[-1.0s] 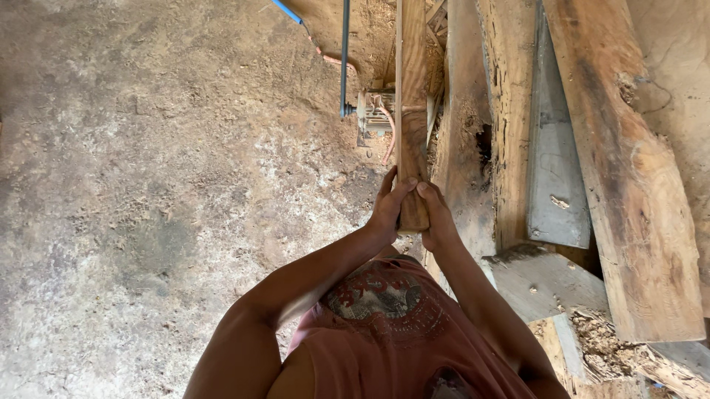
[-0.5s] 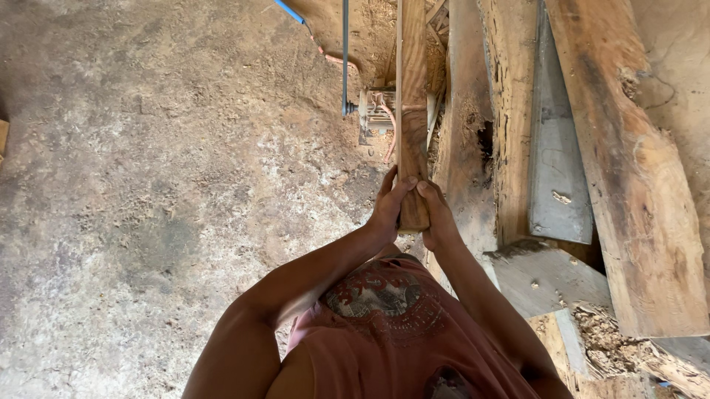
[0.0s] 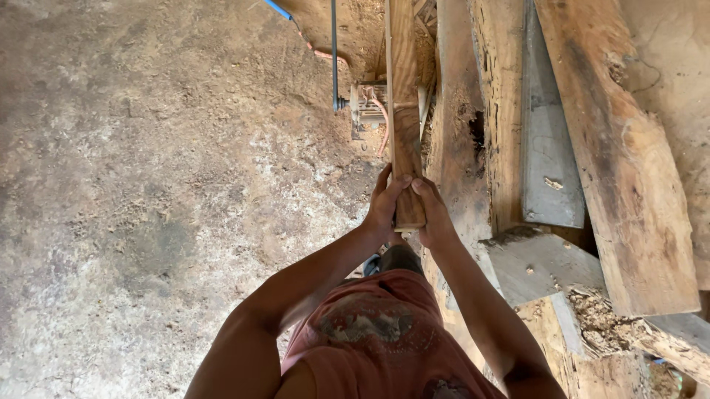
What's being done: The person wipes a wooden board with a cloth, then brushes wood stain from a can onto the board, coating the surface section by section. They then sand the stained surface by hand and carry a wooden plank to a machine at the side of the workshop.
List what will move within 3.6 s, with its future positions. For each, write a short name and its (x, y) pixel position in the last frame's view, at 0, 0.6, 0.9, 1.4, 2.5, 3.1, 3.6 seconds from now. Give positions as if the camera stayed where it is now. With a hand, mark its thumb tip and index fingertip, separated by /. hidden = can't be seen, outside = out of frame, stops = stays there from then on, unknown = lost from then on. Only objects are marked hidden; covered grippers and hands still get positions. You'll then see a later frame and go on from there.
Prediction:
long narrow wooden plank: (405, 104) (401, 115) (398, 117) (396, 127) (405, 244) (392, 217) (421, 38)
left hand: (405, 178)/(394, 166) (403, 186)/(389, 174) (400, 188)/(388, 175) (396, 200)/(386, 184) (411, 351)/(392, 308) (379, 297)/(379, 272) (401, 137)/(410, 143)
right hand: (419, 183)/(410, 174) (414, 191)/(409, 182) (412, 193)/(405, 184) (409, 203)/(404, 192) (418, 351)/(416, 324) (393, 304)/(388, 287) (400, 118)/(439, 106)

